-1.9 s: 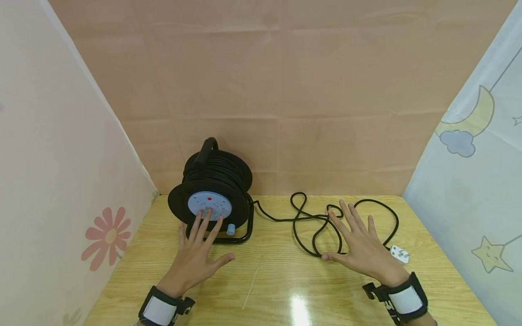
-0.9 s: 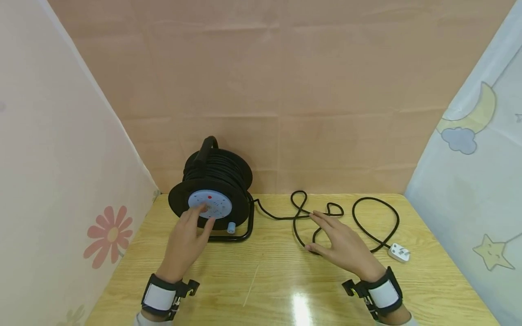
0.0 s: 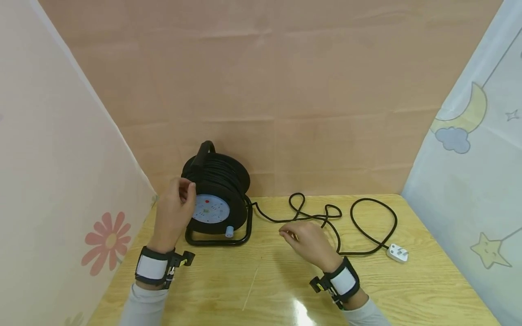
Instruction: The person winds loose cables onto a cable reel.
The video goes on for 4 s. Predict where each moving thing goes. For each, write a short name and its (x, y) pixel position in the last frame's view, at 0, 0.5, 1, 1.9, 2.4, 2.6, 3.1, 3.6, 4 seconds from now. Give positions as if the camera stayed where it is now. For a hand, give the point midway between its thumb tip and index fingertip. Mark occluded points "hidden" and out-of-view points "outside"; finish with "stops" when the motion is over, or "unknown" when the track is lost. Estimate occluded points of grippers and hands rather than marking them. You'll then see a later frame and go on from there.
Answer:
black cable reel with blue socket face: (210, 194) (210, 194) (210, 194) (211, 195) (213, 196) (215, 197) (218, 199) (220, 202) (223, 204)
left hand: (193, 186) (191, 173) (198, 166) (204, 168) (206, 169) (208, 169) (211, 172) (214, 174) (217, 175)
right hand: (283, 236) (261, 221) (245, 214) (247, 215) (249, 217) (251, 218) (254, 221) (257, 223) (260, 226)

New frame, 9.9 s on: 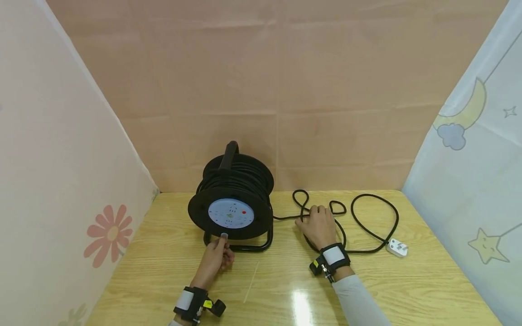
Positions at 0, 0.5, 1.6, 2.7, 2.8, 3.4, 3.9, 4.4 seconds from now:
right hand: (309, 221) (314, 215) (314, 224) (316, 230) (315, 232) (319, 256) (322, 257) (325, 251)

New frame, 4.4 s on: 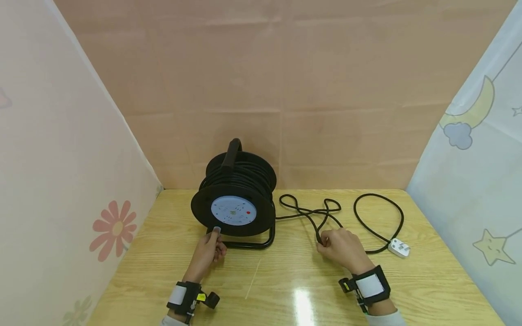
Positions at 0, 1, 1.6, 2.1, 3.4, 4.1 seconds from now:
black power cable with white plug: (327, 215) (325, 211) (325, 210) (323, 208) (321, 207) (315, 207)
right hand: (327, 250) (326, 251) (333, 242) (338, 224) (329, 209) (308, 207)

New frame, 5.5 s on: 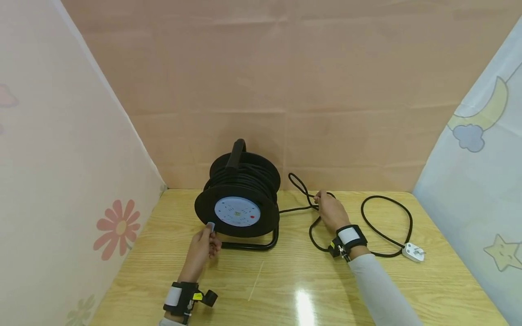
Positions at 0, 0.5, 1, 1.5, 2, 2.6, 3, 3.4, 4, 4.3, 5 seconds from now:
right hand: (322, 200) (322, 199) (326, 199) (314, 209) (313, 212) (309, 213) (313, 212) (315, 211) (316, 208) (310, 217) (312, 220)

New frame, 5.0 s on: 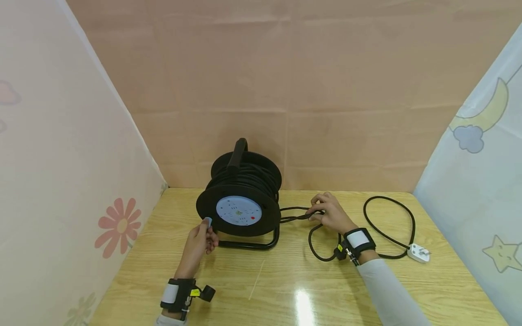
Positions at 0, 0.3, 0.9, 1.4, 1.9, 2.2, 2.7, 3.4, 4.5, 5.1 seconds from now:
right hand: (313, 220) (313, 214) (320, 206) (324, 208) (315, 215) (314, 216) (314, 221) (320, 221) (323, 216) (326, 215)

